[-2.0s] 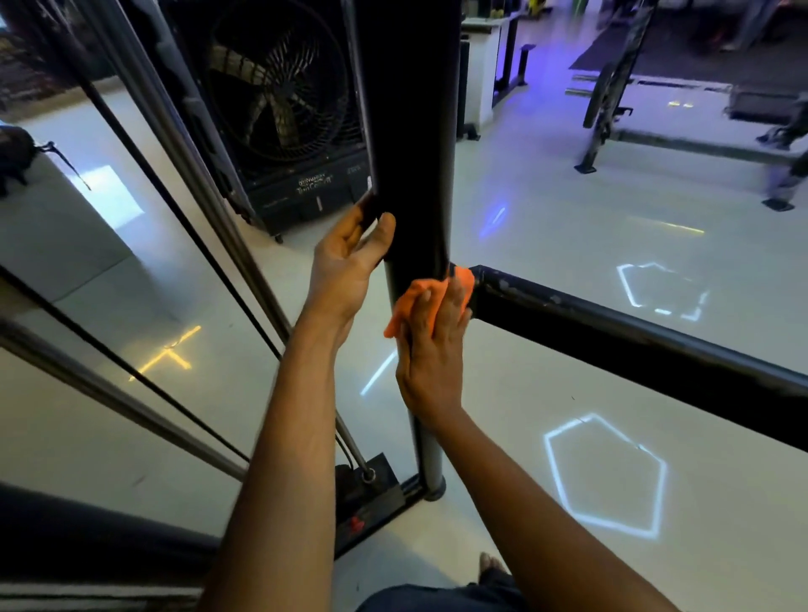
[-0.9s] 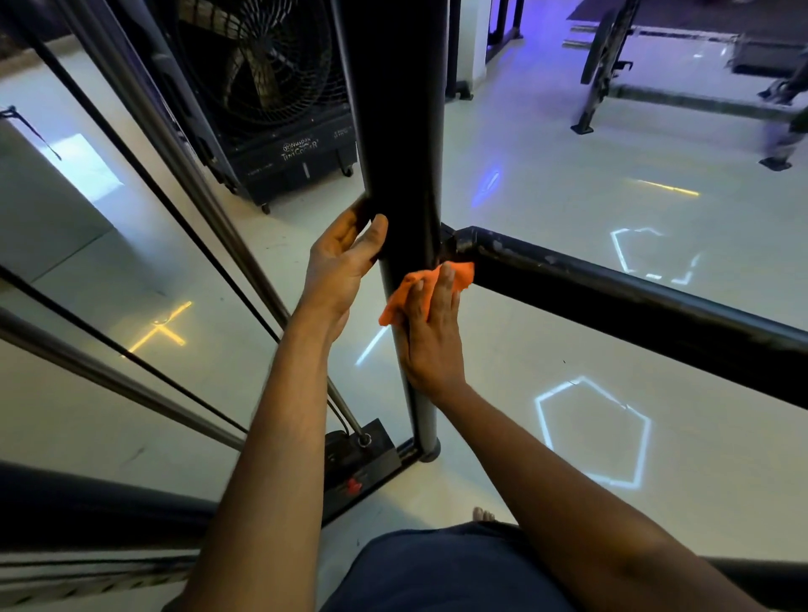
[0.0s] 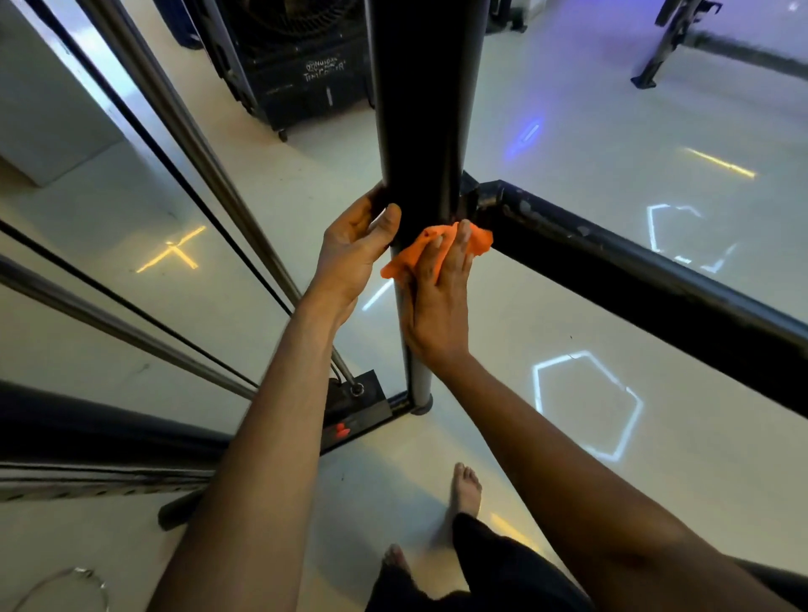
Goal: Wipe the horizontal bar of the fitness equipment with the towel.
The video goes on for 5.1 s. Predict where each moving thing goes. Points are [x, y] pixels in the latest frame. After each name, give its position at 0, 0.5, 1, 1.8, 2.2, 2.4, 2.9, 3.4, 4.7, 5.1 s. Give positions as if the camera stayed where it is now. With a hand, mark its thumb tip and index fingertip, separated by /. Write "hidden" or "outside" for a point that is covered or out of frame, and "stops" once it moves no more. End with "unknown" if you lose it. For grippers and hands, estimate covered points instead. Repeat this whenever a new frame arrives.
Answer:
orange towel: [434, 247] [428, 287] [422, 322] [423, 343] [422, 340] [421, 351] [421, 356] [421, 367] [422, 386] [423, 385]
left hand: [397, 210]/[392, 187] [396, 247]/[396, 222] [401, 272]/[407, 255] [403, 303]/[403, 286] [403, 314]/[402, 298] [401, 318]/[400, 300] [401, 321]/[403, 304] [406, 342]/[403, 323] [407, 359]/[405, 344] [407, 365]/[404, 352]
right hand: [407, 270]/[457, 227] [401, 301]/[434, 278] [407, 328]/[431, 309] [409, 348]/[424, 333] [410, 348]/[425, 335] [408, 358]/[423, 342] [409, 361]/[423, 346] [410, 370]/[428, 362] [412, 390]/[427, 380] [412, 389]/[425, 382]

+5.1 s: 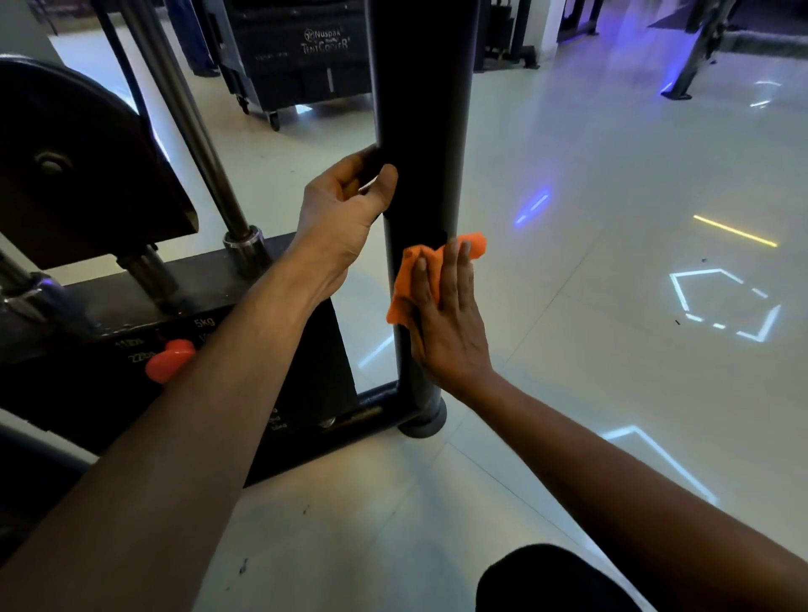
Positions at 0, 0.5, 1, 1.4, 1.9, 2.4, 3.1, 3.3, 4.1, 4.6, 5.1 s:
orange towel: [429, 275] [427, 317] [423, 331] [422, 360] [422, 376] [423, 387] [421, 396] [419, 404] [424, 410] [423, 407] [420, 404]
left hand: [387, 177]/[383, 154] [398, 226]/[390, 198] [400, 275]/[390, 241] [400, 301]/[393, 270] [398, 331]/[396, 308] [402, 351]/[397, 329] [402, 365]/[396, 343] [402, 370]/[397, 350] [405, 375]/[401, 354] stops
right hand: [404, 303]/[435, 250] [404, 338]/[435, 298] [404, 348]/[440, 312] [406, 376]/[435, 346] [407, 389]/[433, 361] [404, 398]/[435, 372] [404, 412]/[429, 385] [406, 417]/[431, 388] [410, 429]/[430, 397] [408, 424]/[432, 394] [407, 415]/[435, 385]

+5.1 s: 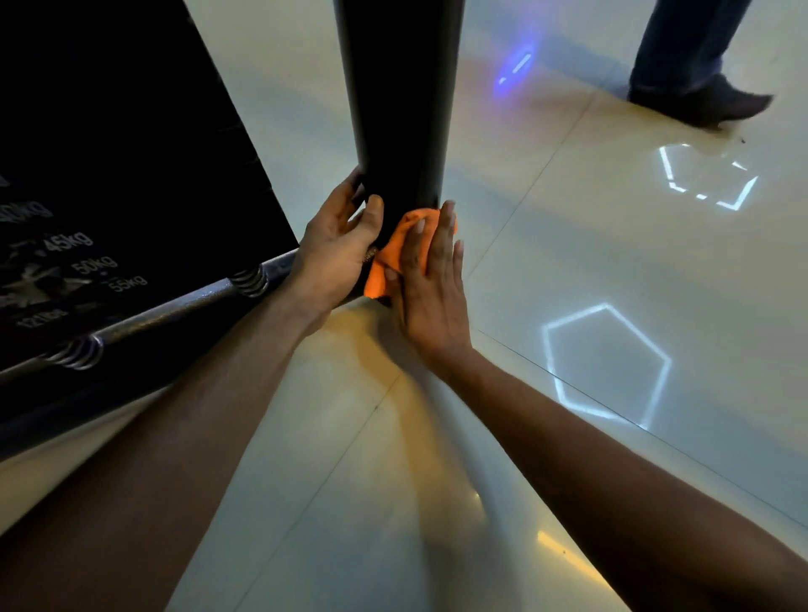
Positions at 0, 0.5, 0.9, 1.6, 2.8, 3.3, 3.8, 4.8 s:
orange towel: [407, 249] [406, 247] [420, 257] hidden hidden hidden hidden hidden
left hand: [378, 202]/[369, 167] [378, 201]/[369, 168] [376, 229]/[368, 201] unknown
right hand: [387, 270]/[432, 211] [383, 271]/[431, 210] [418, 292]/[437, 226] unknown

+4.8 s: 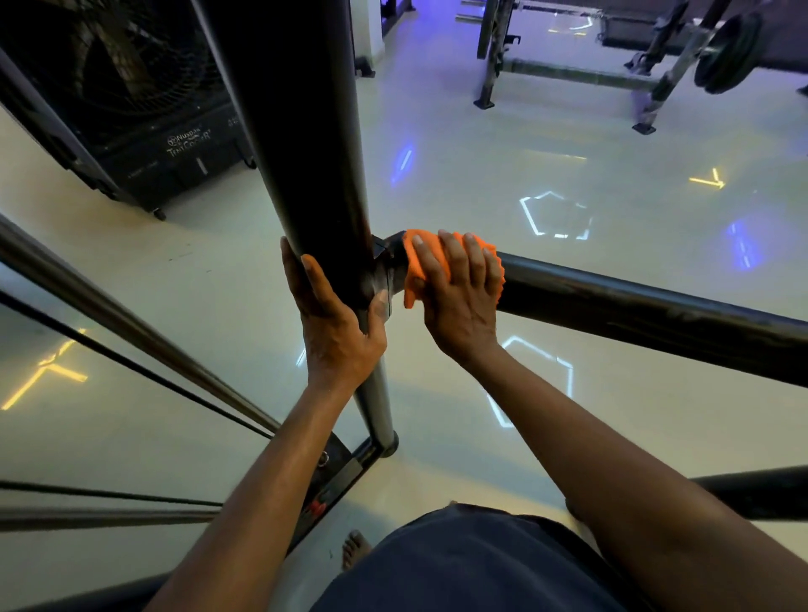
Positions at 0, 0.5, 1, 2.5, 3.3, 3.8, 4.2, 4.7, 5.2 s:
orange towel: [452, 262] [461, 265] [483, 271] [528, 281] [577, 295] [608, 300] [664, 313] [686, 316] [682, 314]
left hand: [383, 290]/[299, 246] [383, 290]/[299, 248] [382, 291]/[302, 252] [408, 369]/[384, 319] [464, 265]/[471, 242] [483, 274]/[489, 247] [544, 285]/[552, 262] [573, 294]/[578, 267] [587, 298]/[591, 270]
right hand: [428, 274]/[430, 235] [442, 277]/[442, 237] [465, 293]/[460, 242] [492, 287]/[513, 250] [541, 303]/[558, 263] [565, 300]/[588, 266] [621, 313]/[646, 281] [643, 311]/[664, 280] [639, 310]/[654, 281]

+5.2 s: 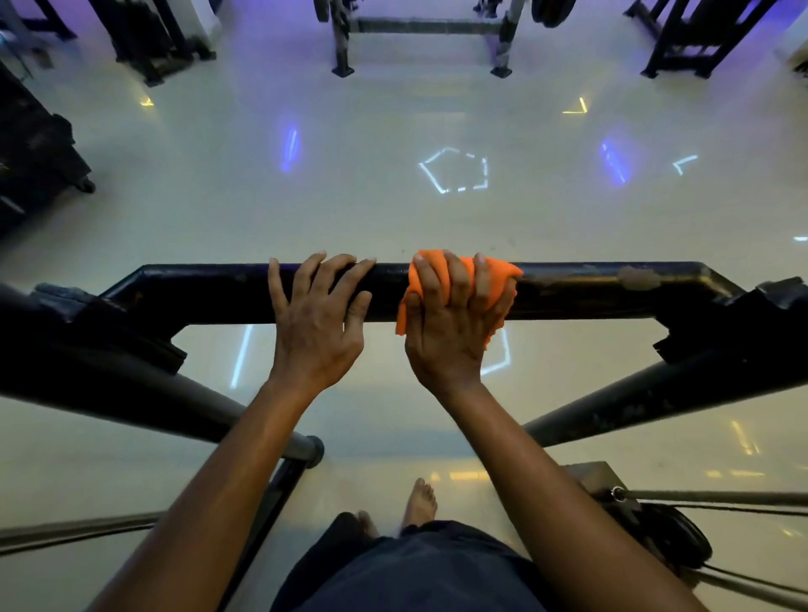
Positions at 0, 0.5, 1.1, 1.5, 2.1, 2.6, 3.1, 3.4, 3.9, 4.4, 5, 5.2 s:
orange towel: [457, 284] [422, 291] [482, 293] [528, 290] [590, 284] [611, 284] [624, 287] [681, 286] [682, 287] [680, 286] [675, 286] [660, 297]
left hand: [358, 293]/[362, 260] [337, 289]/[358, 261] [373, 300]/[375, 261] [428, 286]/[441, 262] [469, 278]/[467, 262] [498, 294]/[492, 263] [535, 294]/[538, 263] [562, 292]/[565, 260] [586, 289]/[587, 255] [599, 285]/[596, 250] stops
right hand: [417, 291]/[427, 256] [374, 299]/[397, 262] [446, 307]/[463, 264] [500, 305]/[503, 261] [557, 287]/[568, 254] [576, 285]/[581, 252] [593, 290]/[602, 256] [654, 288]/[667, 254] [654, 294]/[682, 256] [650, 297]/[670, 257] [646, 305]/[665, 262] [624, 314]/[661, 270]

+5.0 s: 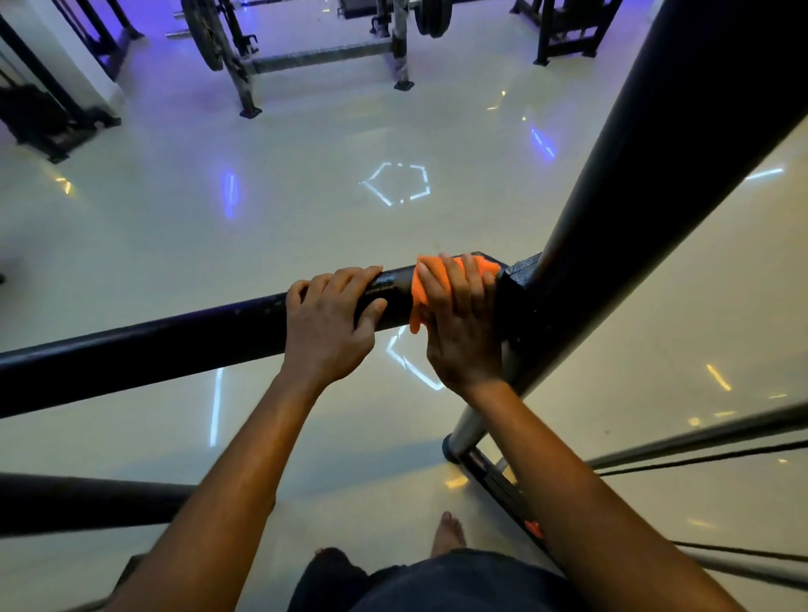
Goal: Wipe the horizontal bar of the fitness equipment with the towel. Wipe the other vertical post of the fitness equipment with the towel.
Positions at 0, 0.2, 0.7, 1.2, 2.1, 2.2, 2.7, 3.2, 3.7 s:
orange towel: [452, 281] [450, 292] [452, 287] [450, 283] [442, 280] [445, 275] [429, 292] [511, 218] hidden
left hand: [374, 300]/[373, 266] [374, 301]/[372, 267] [387, 292]/[389, 259] [381, 300]/[382, 266] [368, 312]/[368, 276] [369, 312]/[369, 276] [372, 315]/[383, 286] [397, 233]/[437, 156] unknown
right hand: [437, 303]/[433, 262] [433, 314]/[436, 269] [433, 305]/[437, 265] [430, 301]/[437, 258] [412, 288]/[407, 256] [416, 283]/[414, 257] [420, 283]/[422, 262] [487, 184]/[521, 72] unknown

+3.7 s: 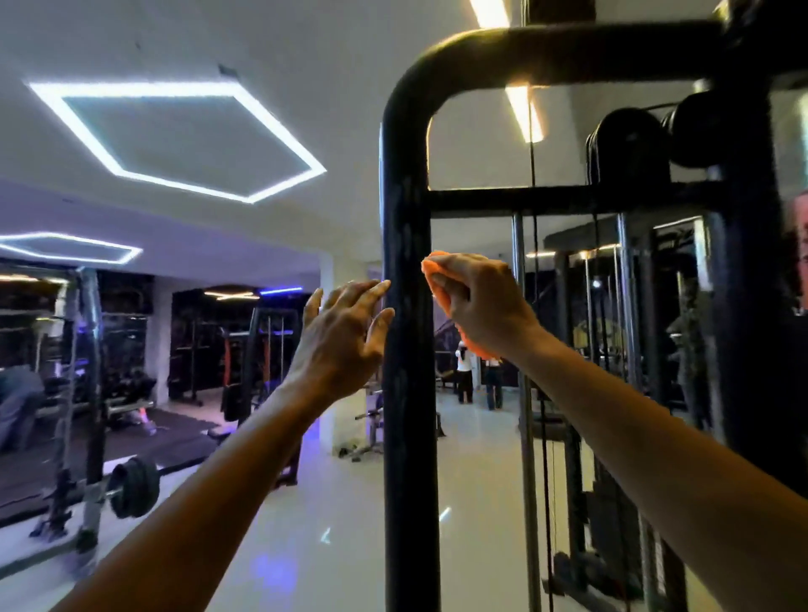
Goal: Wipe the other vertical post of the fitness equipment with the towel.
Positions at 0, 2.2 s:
orange towel: [444, 290] [400, 182]
left hand: [386, 311]/[386, 281] [349, 142]/[377, 168]
right hand: [433, 274]/[429, 262] [383, 188]/[385, 155]

